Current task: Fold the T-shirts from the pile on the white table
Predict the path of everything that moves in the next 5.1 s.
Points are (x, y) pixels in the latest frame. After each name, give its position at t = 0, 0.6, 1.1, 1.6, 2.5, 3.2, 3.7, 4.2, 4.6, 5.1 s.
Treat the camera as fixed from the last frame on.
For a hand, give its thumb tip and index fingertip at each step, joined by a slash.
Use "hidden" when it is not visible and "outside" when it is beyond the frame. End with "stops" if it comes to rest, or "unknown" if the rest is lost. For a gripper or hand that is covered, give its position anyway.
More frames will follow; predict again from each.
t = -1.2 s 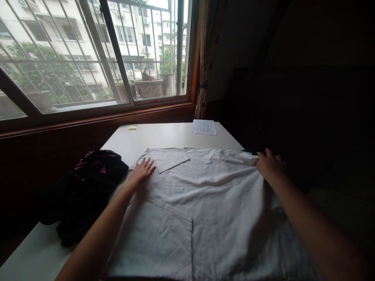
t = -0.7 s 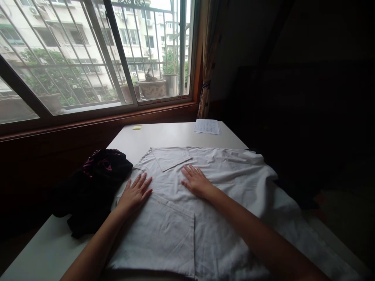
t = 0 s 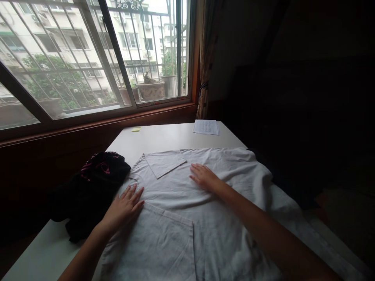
white T-shirt: (204, 212) (195, 210) (192, 205) (192, 202) (199, 194) (203, 196) (206, 207) (204, 215) (203, 220) (204, 217)
left hand: (142, 201)/(142, 188) (147, 157)/(148, 154) (150, 153)/(150, 153) (144, 154)/(146, 155) (139, 142)/(139, 142) (144, 142)/(141, 142) (130, 167)/(130, 164) (115, 225)/(120, 223) (118, 223)/(123, 215) (114, 214)/(117, 215)
right hand: (191, 176)/(190, 168) (236, 151)/(234, 152) (229, 149)/(230, 146) (230, 146)/(228, 147) (240, 122)/(239, 122) (258, 119)/(260, 122) (297, 154)/(295, 151) unknown

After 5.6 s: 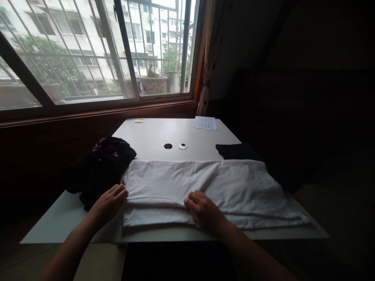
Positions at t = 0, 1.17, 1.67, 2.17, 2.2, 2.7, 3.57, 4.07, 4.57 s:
white T-shirt: (204, 192) (206, 194) (211, 193) (209, 195) (210, 196) (209, 197) (203, 200) (204, 199) (202, 195)
left hand: (122, 197)/(126, 200) (127, 197)/(129, 199) (122, 203)/(122, 204) (122, 216)/(122, 220) (122, 216)/(122, 220) (122, 217)/(122, 222) (135, 221)/(138, 221) (127, 222)/(133, 219) unknown
right hand: (194, 206)/(187, 207) (294, 203)/(288, 199) (317, 186)/(313, 179) unknown

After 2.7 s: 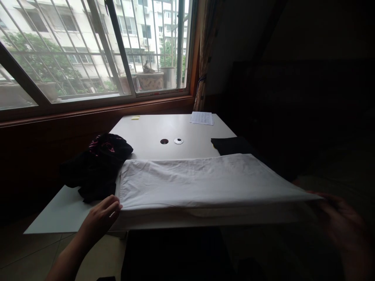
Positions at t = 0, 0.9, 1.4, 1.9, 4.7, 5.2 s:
white T-shirt: (202, 187) (196, 189) (197, 188) (197, 186) (195, 180) (197, 186)
left hand: (119, 207)/(120, 211) (132, 210)/(134, 210) (125, 211)/(131, 209) unknown
right hand: (314, 199)/(320, 197) (293, 187)/(296, 179) (301, 180)/(304, 173) (300, 175)/(303, 168) (286, 139)/(291, 133) (294, 191)/(298, 184)

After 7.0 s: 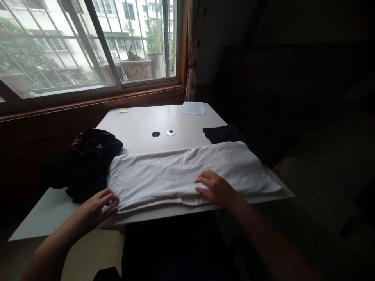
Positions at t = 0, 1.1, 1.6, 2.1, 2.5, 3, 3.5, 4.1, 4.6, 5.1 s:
left hand: (116, 207)/(118, 203) (108, 210)/(109, 212) (125, 206)/(128, 203) (130, 204)/(131, 209) (129, 203)/(130, 207) (129, 208)/(128, 212) (137, 167)/(138, 163) (142, 157)/(142, 158) (139, 156)/(137, 157) (137, 156)/(133, 159)
right hand: (197, 187)/(195, 184) (195, 196)/(191, 199) (238, 193)/(234, 194) (266, 193)/(263, 194) (279, 187)/(272, 184) (279, 188)/(272, 186) (259, 161)/(260, 156) (241, 142)/(242, 137) (240, 138)/(243, 138) (240, 144)/(239, 139)

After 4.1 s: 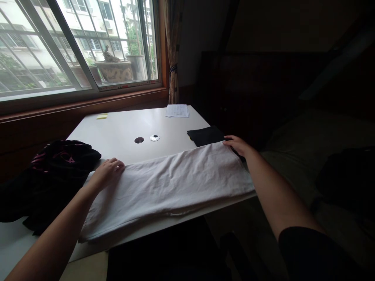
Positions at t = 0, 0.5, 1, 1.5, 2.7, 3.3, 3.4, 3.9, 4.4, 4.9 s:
left hand: (124, 168)/(124, 169) (119, 167)/(118, 168) (118, 167)/(113, 171) (116, 167)/(113, 170) (196, 192)/(195, 195) (186, 196)/(191, 194) (183, 196)/(188, 195) (177, 191)/(180, 192) (176, 202)/(181, 202) (173, 205)/(179, 203)
right hand: (223, 143)/(223, 138) (222, 139)/(225, 138) (222, 145)/(221, 140) (228, 150)/(227, 144) (226, 191)/(220, 187) (258, 179)/(254, 177) (257, 177)/(254, 174) (259, 144)/(253, 144) (254, 173)/(251, 171) (253, 176)/(250, 174)

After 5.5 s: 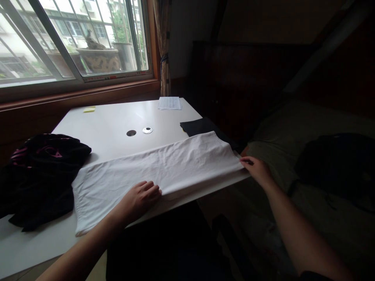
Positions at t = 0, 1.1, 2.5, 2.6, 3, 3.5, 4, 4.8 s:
left hand: (159, 195)/(157, 199) (138, 164)/(136, 155) (106, 183)/(101, 171) (109, 180)/(108, 168) (134, 166)/(132, 156) (115, 171)/(112, 161) (113, 171)/(108, 162) (135, 204)/(140, 199)
right hand: (242, 163)/(240, 161) (197, 148)/(193, 141) (197, 138)/(198, 131) (184, 144)/(183, 136) (154, 163)/(150, 153) (171, 156)/(169, 145) (214, 144)/(212, 138) (226, 159)/(228, 159)

